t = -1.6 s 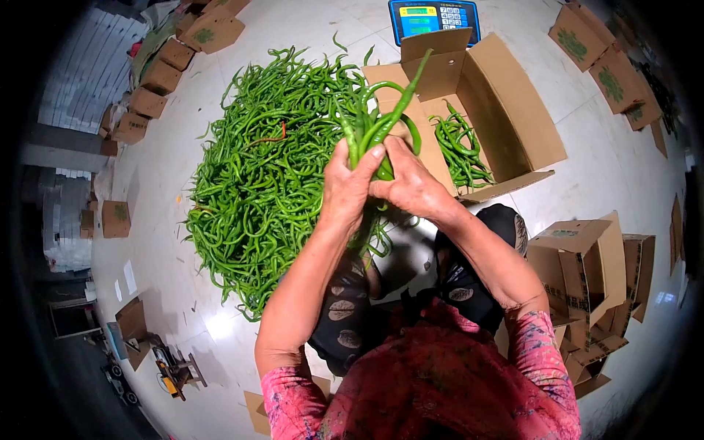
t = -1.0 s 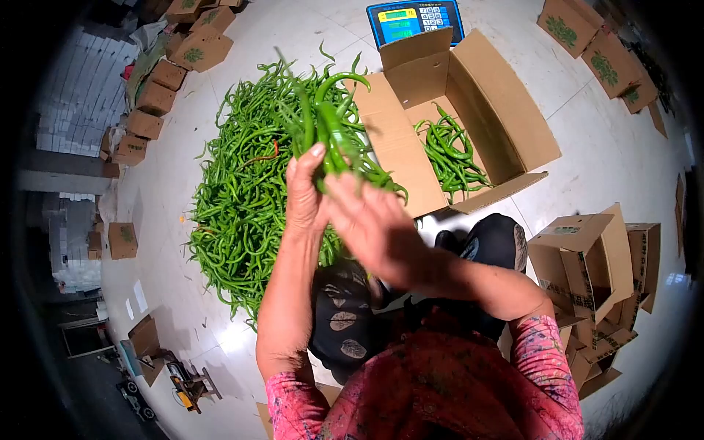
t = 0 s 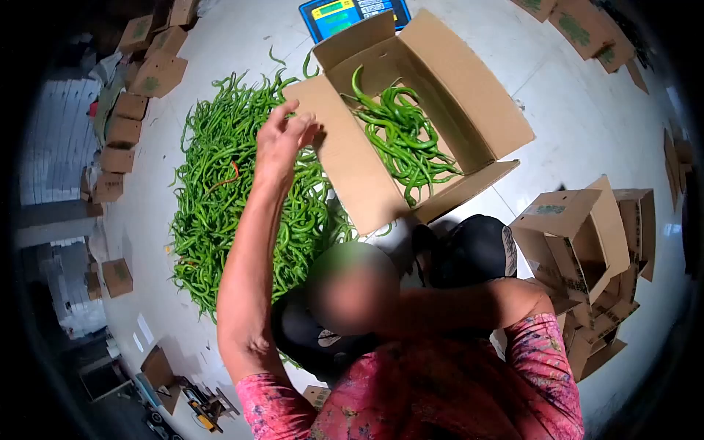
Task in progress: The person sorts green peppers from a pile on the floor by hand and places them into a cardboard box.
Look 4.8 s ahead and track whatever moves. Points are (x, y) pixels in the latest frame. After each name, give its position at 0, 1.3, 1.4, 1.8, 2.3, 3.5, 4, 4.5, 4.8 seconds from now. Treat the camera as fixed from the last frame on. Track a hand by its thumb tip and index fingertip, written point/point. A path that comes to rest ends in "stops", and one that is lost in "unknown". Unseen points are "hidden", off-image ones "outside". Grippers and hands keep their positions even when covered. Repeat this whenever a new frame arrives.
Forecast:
bunch of green peppers: hidden hidden hidden (284, 343) (285, 341) (221, 371) (191, 314) (203, 258) (220, 252)
long green pepper: hidden hidden hidden hidden hidden (199, 342) (164, 267) (196, 195) (293, 121)
left hand: (308, 113)/(299, 103) (297, 326)/(282, 324) (286, 341)/(273, 342) (295, 339)/(275, 348) (296, 337)/(275, 348) (223, 376)/(220, 364) (189, 323)/(186, 295) (206, 274)/(208, 225) (220, 258)/(224, 228)
right hand: (335, 302)/(335, 299) (360, 279)/(360, 269) (356, 283)/(359, 273) (365, 283)/(361, 260) (381, 269)/(373, 250) (337, 283)/(320, 275) (253, 282)/(243, 261) (232, 231)/(235, 224) (294, 111)/(292, 118)

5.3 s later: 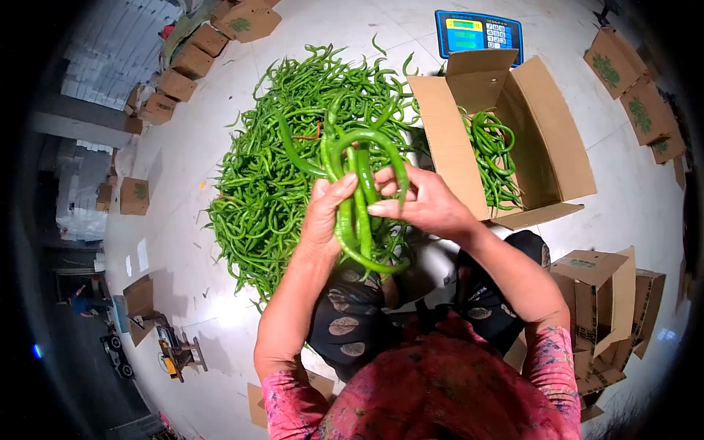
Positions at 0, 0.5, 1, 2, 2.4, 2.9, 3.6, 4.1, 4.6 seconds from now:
bunch of green peppers: (357, 187) (366, 184) (352, 181) (382, 173) (385, 161) (381, 159) (405, 155) (397, 155) (480, 153)
left hand: (356, 172)/(359, 152) (368, 174)/(359, 160) (335, 170)/(340, 157) (369, 178)/(376, 174) (384, 185)/(379, 178) (359, 173)/(352, 168) (372, 192)/(365, 169) (355, 178)/(353, 169) (350, 215)/(353, 208)
right hand: (375, 210)/(374, 188) (378, 194)/(371, 181) (386, 168)/(378, 167) (385, 162)/(389, 151) (384, 163)/(386, 152) (380, 167)/(388, 159) (396, 152)/(386, 136) (392, 176)/(384, 155) (486, 147)/(497, 130)

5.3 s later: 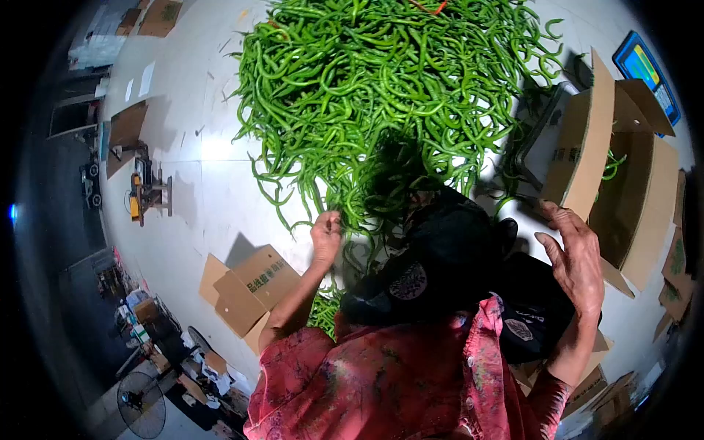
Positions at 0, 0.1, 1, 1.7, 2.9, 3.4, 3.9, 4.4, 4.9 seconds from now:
bunch of green peppers: hidden hidden (317, 242) (323, 242) (340, 209) (324, 205) (241, 170) (354, 70) (513, 113)
left hand: (334, 219)/(337, 216) (322, 232)/(323, 227) (324, 245)/(323, 250) (334, 245)/(327, 240) (359, 207)/(343, 198) (341, 213)/(337, 203) (251, 164)/(246, 142) (345, 49)/(367, 16) (505, 66)/(522, 66)
right hand: (545, 237)/(549, 206) (538, 235)/(543, 205) (493, 217)/(492, 192) (495, 217)/(491, 191) (503, 235)/(486, 202) (505, 233)/(487, 202) (506, 225)/(503, 196) (542, 212)/(544, 162) (579, 182)/(554, 183)

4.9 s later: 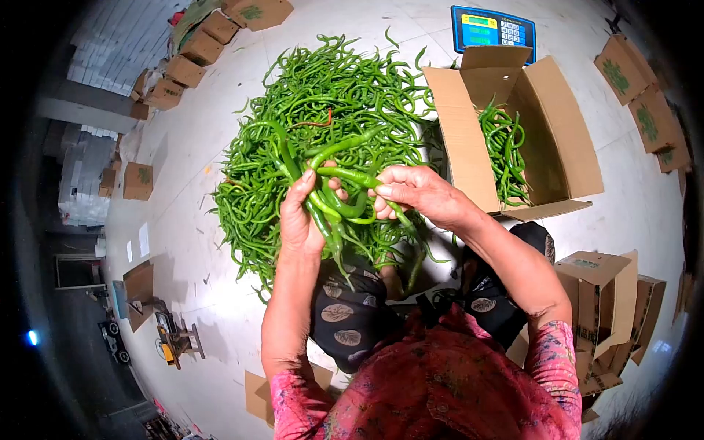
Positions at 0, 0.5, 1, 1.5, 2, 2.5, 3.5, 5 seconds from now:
bunch of green peppers: (321, 189) (334, 191) (317, 188) (340, 189) (366, 198) (343, 216) (324, 210) (398, 173)
pair of green peppers: (365, 180) (383, 170) (392, 163) (417, 156) (436, 132) (494, 78) hidden hidden
left hand: (306, 172)/(322, 160) (341, 179)/(339, 161) (323, 175)/(318, 154) (358, 192)/(347, 163) (380, 206)/(378, 177) (333, 209)/(356, 192) (318, 184)/(322, 168) (384, 185)/(392, 164)
right hand: (383, 189)/(377, 200) (394, 170)/(382, 179) (408, 164)/(400, 172) (415, 149)/(406, 157) (436, 130)/(422, 119) (494, 104)/(500, 81) (352, 229)/(324, 190) (395, 186)/(386, 170)

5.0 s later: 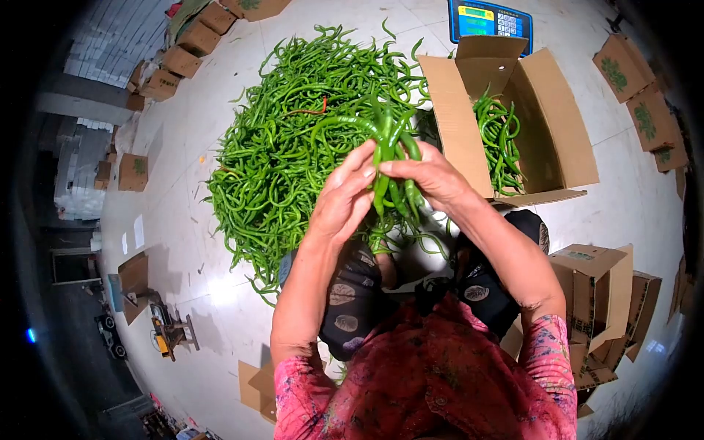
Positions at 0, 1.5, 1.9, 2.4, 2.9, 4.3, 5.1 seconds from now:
bunch of green peppers: (389, 154) (500, 122) hidden hidden hidden hidden hidden
bunch of green peppers: hidden hidden hidden hidden hidden (265, 179) (290, 176)
left hand: (375, 164)/(384, 145) (325, 150)/(329, 136) (307, 242)/(307, 236) (341, 196)/(342, 174) (351, 190)/(369, 176) (251, 170)/(264, 161) (280, 172)/(283, 138)
right hand: (386, 166)/(378, 151) (506, 117)/(523, 112) (445, 177)/(442, 155) (434, 235)/(419, 214) (433, 228)/(416, 208) (347, 210)/(344, 177) (368, 176)/(355, 175)

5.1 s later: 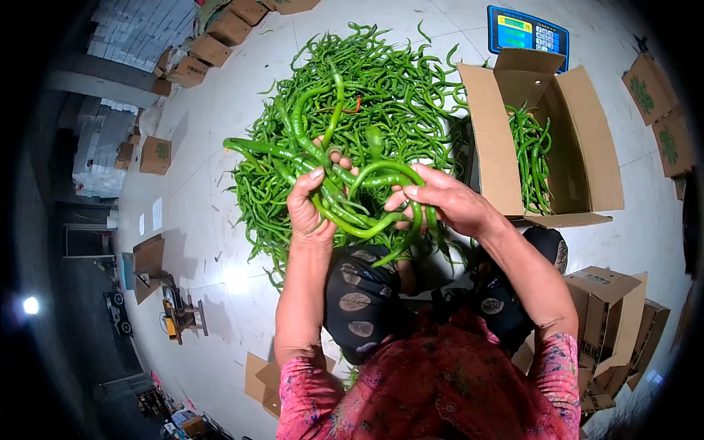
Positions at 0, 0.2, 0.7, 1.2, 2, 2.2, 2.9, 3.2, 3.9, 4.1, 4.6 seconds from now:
bunch of green peppers: (328, 178) (319, 180) (318, 175) (303, 185) (357, 186) (371, 186) (378, 185) (374, 185) (397, 180) (383, 181) (377, 180)
few curved green peppers: (401, 185) (404, 184) (416, 175) (522, 98) hidden hidden hidden hidden hidden hidden hidden
left hand: (317, 173)/(322, 138) (312, 171)/(314, 139) (298, 168)/(299, 143) (285, 181)/(291, 153) (354, 183)/(369, 155) (375, 182)/(389, 165) (393, 181)/(403, 168) (392, 187)/(403, 170) (415, 191)/(414, 172) (398, 178)/(401, 168) (402, 181)/(394, 162)
right hand: (410, 187)/(394, 183) (411, 187)/(401, 185) (424, 191)/(410, 175) (521, 115)/(521, 105) (445, 134)/(423, 147) (438, 137)/(416, 147) (434, 147)/(421, 150) (434, 149)/(425, 151) (422, 166)/(419, 166) (429, 167)/(435, 168) (439, 173)/(456, 175)

